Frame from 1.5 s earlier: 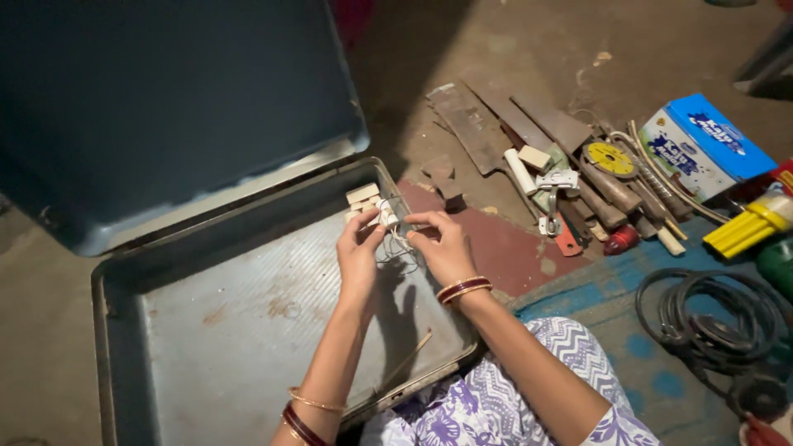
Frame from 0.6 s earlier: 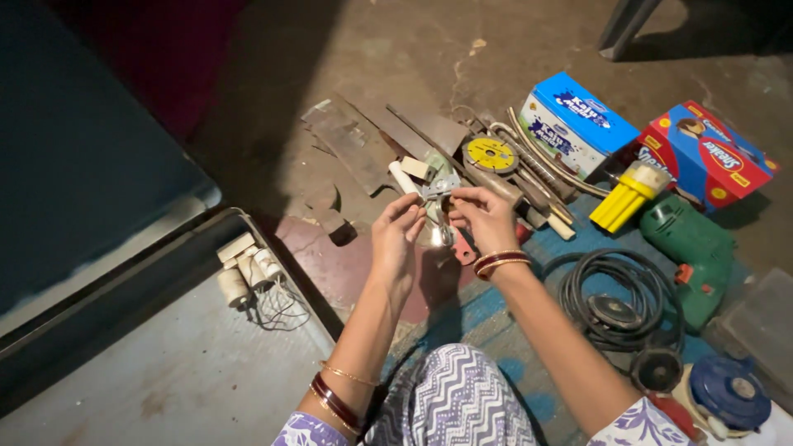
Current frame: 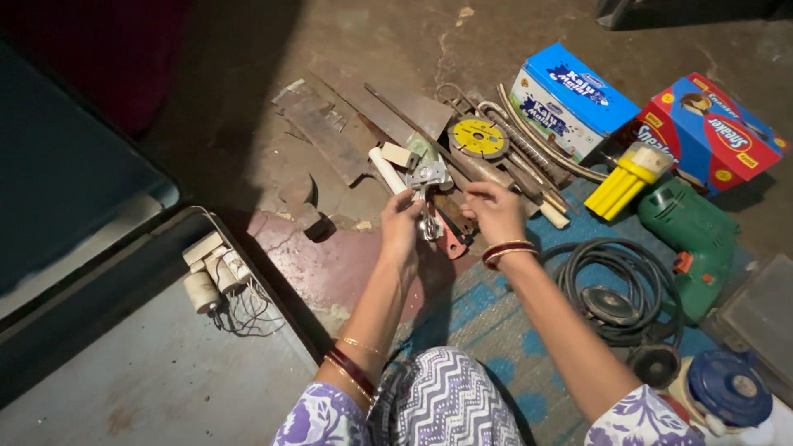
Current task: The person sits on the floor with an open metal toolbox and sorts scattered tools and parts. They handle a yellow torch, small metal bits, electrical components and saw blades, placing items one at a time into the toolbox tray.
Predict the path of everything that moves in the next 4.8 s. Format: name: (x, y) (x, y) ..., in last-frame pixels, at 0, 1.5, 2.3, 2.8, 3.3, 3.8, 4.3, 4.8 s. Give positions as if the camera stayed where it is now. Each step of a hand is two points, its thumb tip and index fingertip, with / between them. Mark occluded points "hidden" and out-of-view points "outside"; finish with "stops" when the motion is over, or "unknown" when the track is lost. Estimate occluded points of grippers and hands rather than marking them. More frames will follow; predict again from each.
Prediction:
hand saw with green handle: (399, 126) (393, 141) (409, 142) (414, 161) (357, 191) (246, 243) (141, 318) (107, 376)
left hand: (420, 203)/(417, 191) (415, 209)/(410, 184) (424, 209)/(424, 189) (436, 219)/(438, 201) (358, 190)/(350, 185) (173, 259)/(172, 234) (59, 377)/(69, 343) (55, 431)/(60, 406)
right hand: (471, 197)/(467, 188) (439, 188)/(433, 182) (436, 181)/(436, 188) (484, 196)/(472, 197) (469, 248)/(449, 246) (398, 320)/(385, 313) (322, 363)/(323, 345) (273, 390)/(270, 349)

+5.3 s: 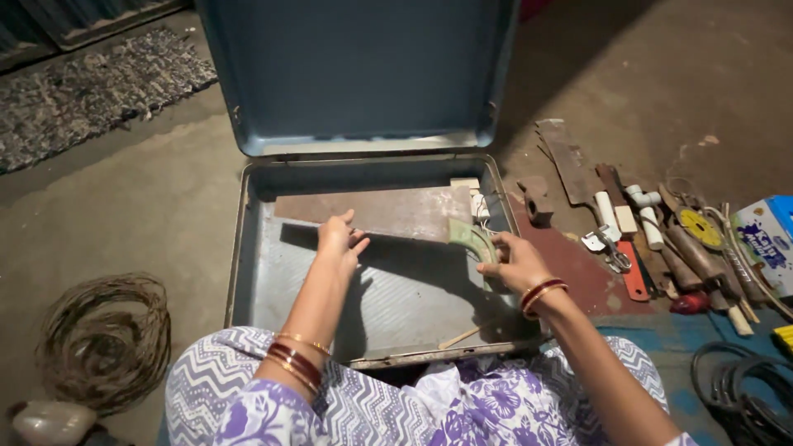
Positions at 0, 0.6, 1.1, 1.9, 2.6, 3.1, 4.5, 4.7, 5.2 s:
hand saw with green handle: (390, 214) (357, 212) (358, 220) (360, 216) (358, 216) (367, 213) (347, 208) stops
left hand: (348, 210)/(350, 215) (326, 209)/(324, 212) (330, 213)/(324, 212) (333, 208)/(331, 211) (332, 208)/(320, 218) (350, 197)/(348, 203) (571, 196)/(567, 186) (574, 197)/(566, 189) (586, 180)/(564, 182)
right hand: (479, 269)/(486, 246) (440, 251)/(449, 229) (434, 256)/(442, 232) (441, 267)/(455, 251) (451, 278)/(449, 252) (458, 255)/(462, 242) (606, 188)/(604, 186) (614, 187)/(615, 185) (599, 195)/(605, 187)

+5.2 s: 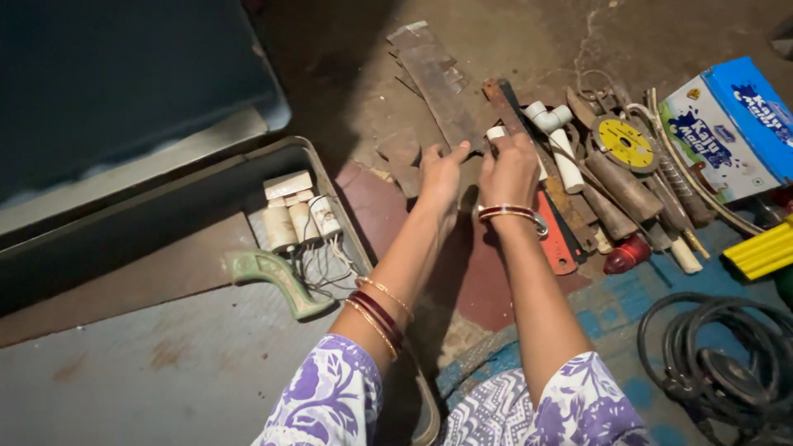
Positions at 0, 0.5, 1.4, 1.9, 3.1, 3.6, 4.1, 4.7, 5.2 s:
flat rusty cleaver-like blade: (437, 89) (438, 88) (439, 89) (451, 79) (538, 52) (363, 70) (257, 240) (165, 291) (123, 283)
left hand: (465, 141)/(444, 144) (458, 140)/(450, 145) (448, 140)/(451, 143) (457, 132)/(456, 127) (514, 129)/(511, 110) (397, 115)/(398, 121) (253, 262)/(272, 264) (152, 314)/(169, 312) (113, 297)/(127, 301)
right hand: (487, 156)/(493, 142) (490, 164)/(493, 153) (491, 180)/(494, 159) (494, 169)/(504, 150) (556, 116)/(547, 127) (470, 148)/(469, 153) (364, 248)/(362, 222) (261, 287)/(248, 266) (206, 254)/(204, 237)

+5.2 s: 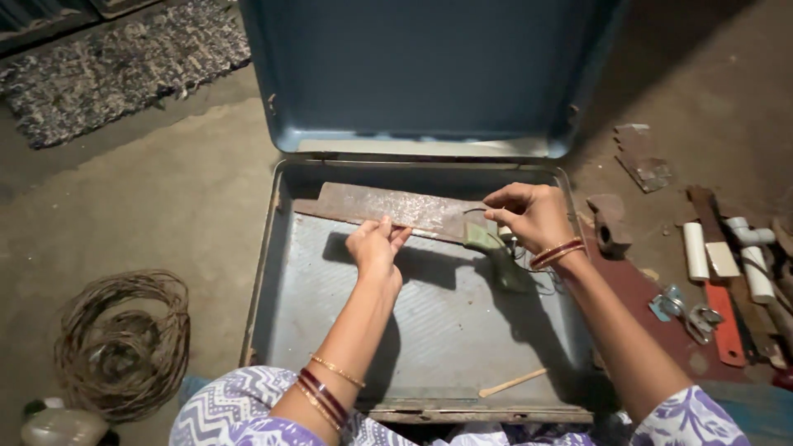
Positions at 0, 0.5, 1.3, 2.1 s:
flat rusty cleaver-like blade: (394, 211) (370, 203) (364, 210) (361, 209)
left hand: (385, 217)/(394, 224) (370, 217)/(371, 216) (378, 216)/(363, 227) (374, 202)/(373, 203)
right hand: (487, 213)/(488, 201) (450, 199)/(448, 188) (443, 195)/(439, 188) (434, 207)/(430, 198)

